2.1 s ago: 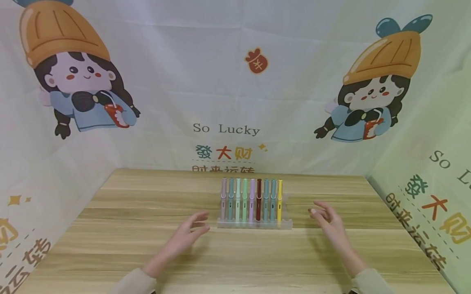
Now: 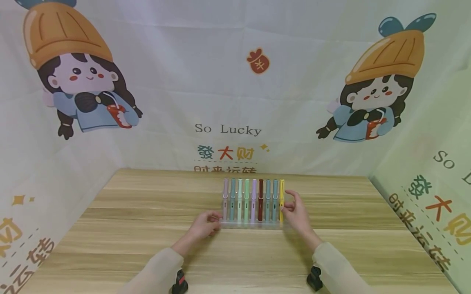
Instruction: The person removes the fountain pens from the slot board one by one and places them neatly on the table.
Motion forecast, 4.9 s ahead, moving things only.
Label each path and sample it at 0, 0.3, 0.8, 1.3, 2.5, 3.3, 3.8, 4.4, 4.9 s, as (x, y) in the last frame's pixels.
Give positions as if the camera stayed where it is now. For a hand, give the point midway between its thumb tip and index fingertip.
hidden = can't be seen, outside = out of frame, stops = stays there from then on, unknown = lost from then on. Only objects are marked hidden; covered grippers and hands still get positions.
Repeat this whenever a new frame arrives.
yellow fountain pen: (282, 201) (283, 199) (289, 198) (299, 209) (308, 230) stops
right hand: (275, 196) (276, 193) (281, 192) (289, 202) (295, 220) (295, 214) (278, 202) (268, 196) (268, 193)

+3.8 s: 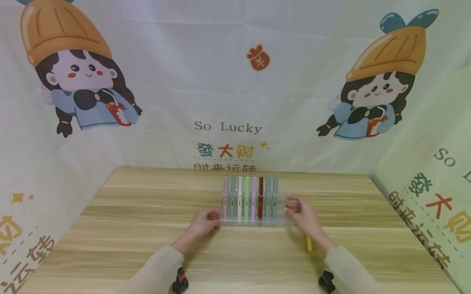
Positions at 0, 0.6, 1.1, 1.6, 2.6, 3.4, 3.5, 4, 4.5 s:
gray-blue fountain pen: (275, 198) (275, 198) (275, 197) (284, 192) (314, 209) (316, 226) stops
right hand: (278, 200) (268, 194) (268, 191) (276, 185) (302, 202) (303, 217) stops

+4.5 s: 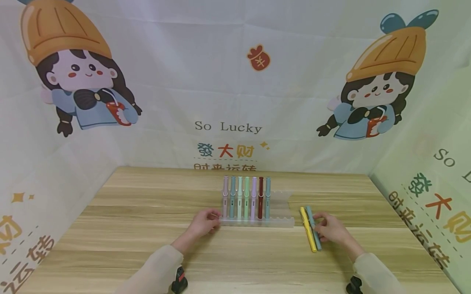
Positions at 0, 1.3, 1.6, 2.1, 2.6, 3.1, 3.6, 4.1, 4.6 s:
gray-blue fountain pen: (268, 198) (268, 198) (268, 198) (268, 198) (268, 199) (268, 198) (273, 193) (285, 196) (301, 207)
right hand: (303, 218) (297, 209) (284, 202) (267, 196) (261, 194) (261, 194) (267, 187) (276, 191) (290, 198)

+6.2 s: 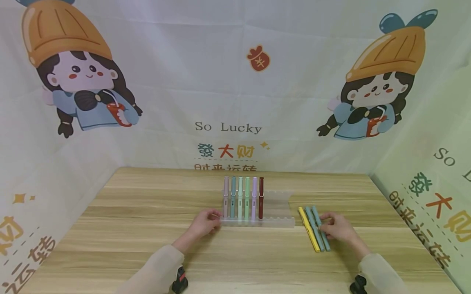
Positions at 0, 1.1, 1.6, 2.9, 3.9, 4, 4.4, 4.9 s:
dark red fountain pen: (261, 198) (261, 198) (261, 198) (261, 198) (265, 195) (266, 196) (272, 201) (284, 207)
right hand: (309, 219) (293, 204) (270, 201) (255, 196) (258, 189) (258, 190) (264, 195) (275, 200)

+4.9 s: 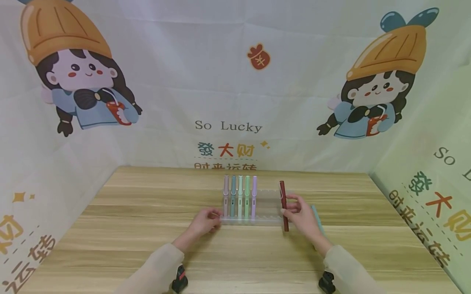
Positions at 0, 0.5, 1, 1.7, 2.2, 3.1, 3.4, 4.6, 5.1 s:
dark red fountain pen: (284, 206) (297, 207) (312, 208) (326, 219) (327, 226) stops
right hand: (275, 199) (287, 200) (301, 200) (313, 210) (315, 217) (309, 204) (297, 203) (262, 199) (253, 194)

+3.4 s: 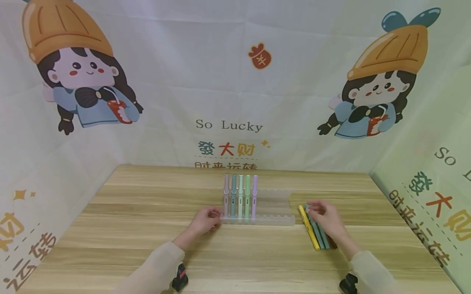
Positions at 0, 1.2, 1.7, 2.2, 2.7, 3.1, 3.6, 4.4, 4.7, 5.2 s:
lavender fountain pen: (255, 197) (255, 197) (255, 197) (254, 196) (254, 196) (258, 192) (267, 195) (283, 201) (290, 204) (307, 206)
right hand: (297, 203) (262, 198) (253, 193) (250, 192) (249, 191) (253, 186) (261, 188) (274, 194) (282, 196) (296, 198)

